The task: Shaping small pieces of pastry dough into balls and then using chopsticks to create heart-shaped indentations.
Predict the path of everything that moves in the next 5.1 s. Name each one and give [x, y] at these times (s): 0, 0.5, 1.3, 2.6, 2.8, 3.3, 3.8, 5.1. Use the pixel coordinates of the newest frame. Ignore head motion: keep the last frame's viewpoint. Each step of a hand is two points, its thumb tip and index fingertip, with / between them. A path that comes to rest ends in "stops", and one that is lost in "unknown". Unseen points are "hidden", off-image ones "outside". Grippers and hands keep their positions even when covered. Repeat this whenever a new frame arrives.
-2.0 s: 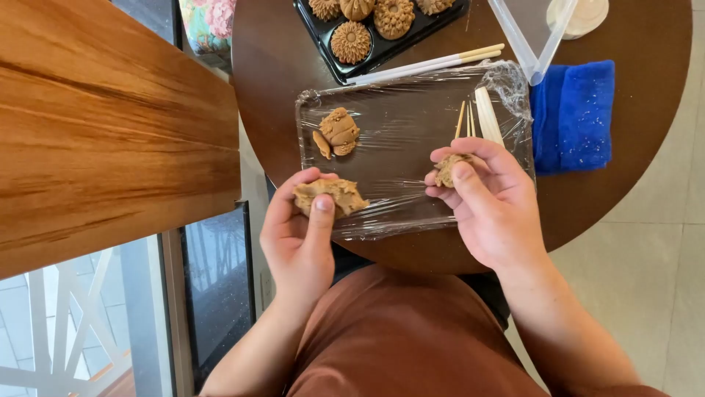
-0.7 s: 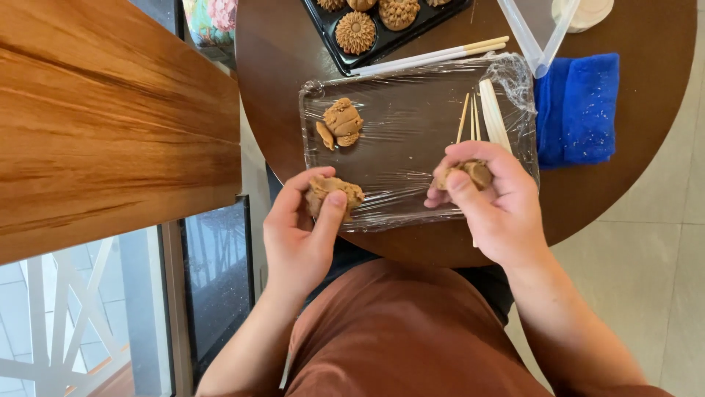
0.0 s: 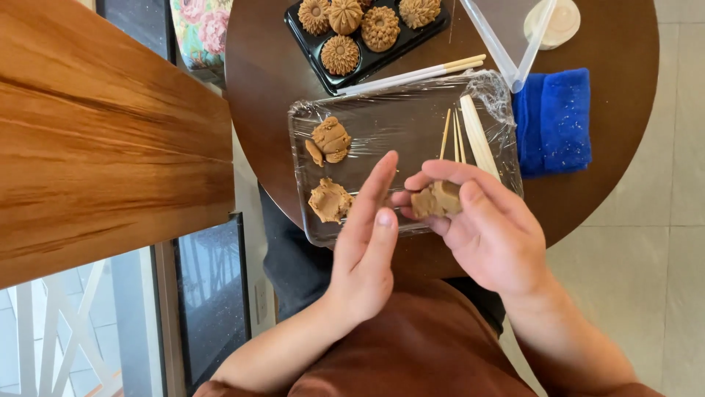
brown dough ball: [436, 200] [436, 213] [397, 186] [435, 191] [449, 182] [433, 179] [430, 198] [414, 197]
left hand: [387, 216]/[386, 164] [424, 188]/[432, 148] [378, 159]/[398, 130] [433, 194]/[437, 173] [431, 213]/[442, 167] [422, 183]/[425, 152] [422, 195]/[433, 167] [398, 164]/[421, 176]
right hand: [469, 190]/[429, 169] [449, 234]/[446, 147] [455, 218]/[460, 178] [448, 210]/[451, 184] [451, 196]/[460, 182] [453, 202]/[459, 188] [447, 214]/[463, 183] [469, 230]/[452, 177]

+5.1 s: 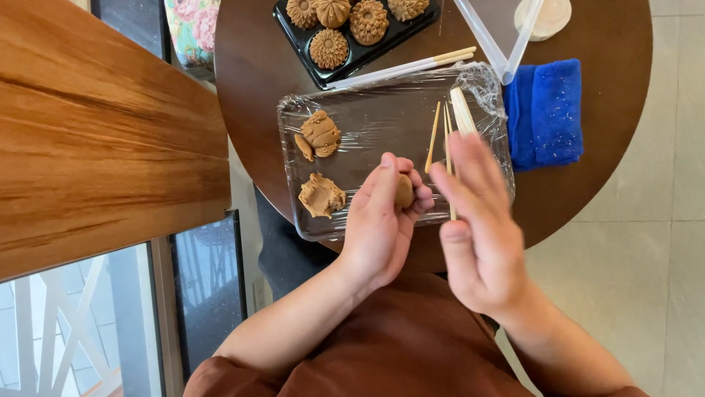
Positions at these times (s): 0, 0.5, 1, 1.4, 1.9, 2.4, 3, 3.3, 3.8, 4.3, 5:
left hand: [387, 158]/[410, 170] [311, 147]/[380, 104] [297, 152]/[369, 102] [320, 140]/[371, 97] [306, 253]/[268, 165] [352, 149]/[425, 126] [321, 155]/[386, 112] [292, 151]/[363, 96] [283, 169]/[377, 119] [303, 273]/[267, 194] [286, 158]/[368, 105]
right hand: [454, 222]/[437, 169] [347, 278]/[337, 197] [345, 197]/[346, 102] [330, 231]/[316, 141] [317, 291]/[278, 234] [368, 220]/[328, 115] [327, 287]/[290, 210] [324, 325]/[286, 250] [304, 229]/[291, 143] [308, 297]/[278, 207] [323, 159]/[405, 119]

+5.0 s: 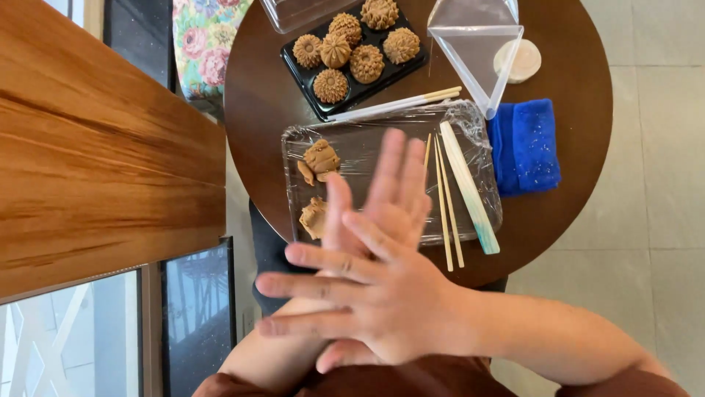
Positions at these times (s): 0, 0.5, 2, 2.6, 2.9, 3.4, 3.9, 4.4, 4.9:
brown dough ball: hidden hidden [372, 231] [425, 225] [413, 230] [363, 264] [377, 230] [381, 229] [408, 209]
rough lump of brown dough: [314, 218] [314, 218] [314, 218] [314, 218] [314, 218] [314, 218] [319, 227] [337, 225] [334, 224]
left hand: [291, 179]/[364, 133] [301, 181]/[378, 140] [337, 162]/[399, 141] [398, 226]/[424, 198] [396, 232]/[410, 195] [353, 271]/[351, 226] [329, 232]/[308, 220] [337, 230]/[331, 211] [328, 227]/[327, 209]
right hand: [326, 179]/[401, 143] [340, 292]/[343, 185] [453, 228]/[448, 196] [412, 241]/[431, 200] [399, 254]/[415, 202] [352, 284]/[345, 242] [352, 242]/[344, 215] [346, 233]/[345, 218] [393, 201]/[383, 192]

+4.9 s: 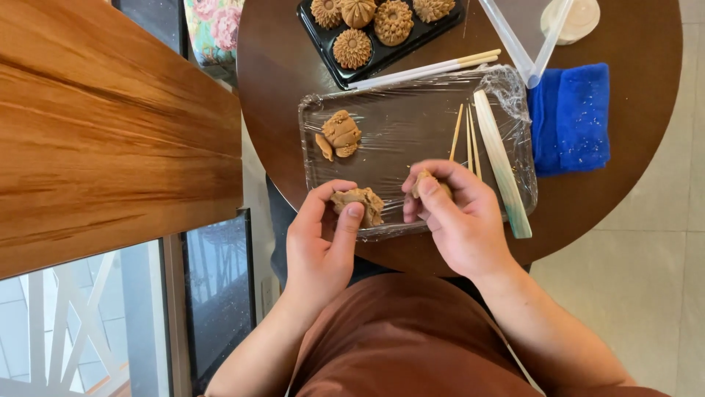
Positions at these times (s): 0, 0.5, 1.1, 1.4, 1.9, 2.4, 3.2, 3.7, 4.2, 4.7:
brown dough ball: [441, 192] [457, 195] [439, 201] [428, 204] [439, 190] [442, 192] [452, 182] [487, 241] [441, 222] hidden
rough lump of brown dough: [359, 205] [345, 194] stops
left hand: [354, 208]/[353, 189] [357, 200]/[342, 174] [424, 192]/[434, 151] [419, 156]/[458, 149] [408, 187]/[428, 123] [454, 200]/[454, 169] [447, 193]/[448, 158] [477, 222]/[495, 234] [422, 168]/[482, 186] [387, 164]/[465, 139]
right hand: [425, 182]/[414, 172] [457, 169]/[433, 161] [481, 152]/[463, 213] [442, 218]/[438, 180] [451, 196]/[446, 170] [456, 200]/[467, 181] [468, 187]/[471, 175] [473, 258]/[474, 196] [448, 262]/[466, 193] [410, 241]/[392, 147]

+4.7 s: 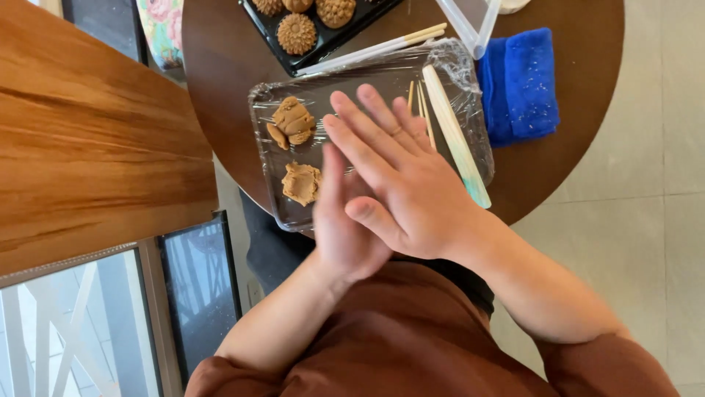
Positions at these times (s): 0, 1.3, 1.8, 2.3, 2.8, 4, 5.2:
left hand: [331, 138]/[411, 108] [305, 159]/[362, 117] [325, 167]/[410, 178] [344, 142]/[414, 146] [352, 192]/[400, 140] [311, 175]/[388, 127] [320, 162]/[368, 119]
right hand: [351, 210]/[330, 119] [365, 228]/[358, 192] [369, 251]/[382, 177] [368, 292]/[372, 189] [281, 263]/[252, 153] [266, 361]/[205, 309] [293, 318]/[241, 238]

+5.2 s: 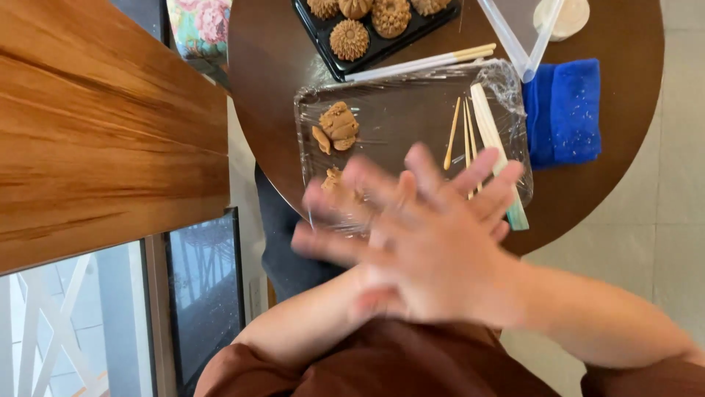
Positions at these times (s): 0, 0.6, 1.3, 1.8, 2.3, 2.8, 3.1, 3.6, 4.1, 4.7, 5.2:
brown dough ball: hidden [440, 201] [512, 228] [490, 225] [486, 206] [491, 200] [483, 202] [488, 213] [453, 192] [463, 194] [531, 207]
left hand: [372, 161]/[421, 120] [396, 143]/[446, 108] [444, 265]/[474, 113] [463, 230]/[498, 112] [430, 188]/[453, 96] [404, 211]/[429, 92] [429, 246]/[432, 107] [468, 233]/[458, 101] [424, 122]/[476, 85] [431, 127]/[482, 104] [462, 229]/[506, 117]
right hand: [349, 322]/[298, 236] [442, 220]/[445, 163] [704, 253]/[644, 58] outside/[625, 64] [572, 260]/[556, 146] [557, 201]/[520, 102] [539, 214]/[503, 102] [580, 260]/[512, 120] [456, 229]/[484, 179] [479, 255]/[545, 142] [652, 228]/[602, 79]

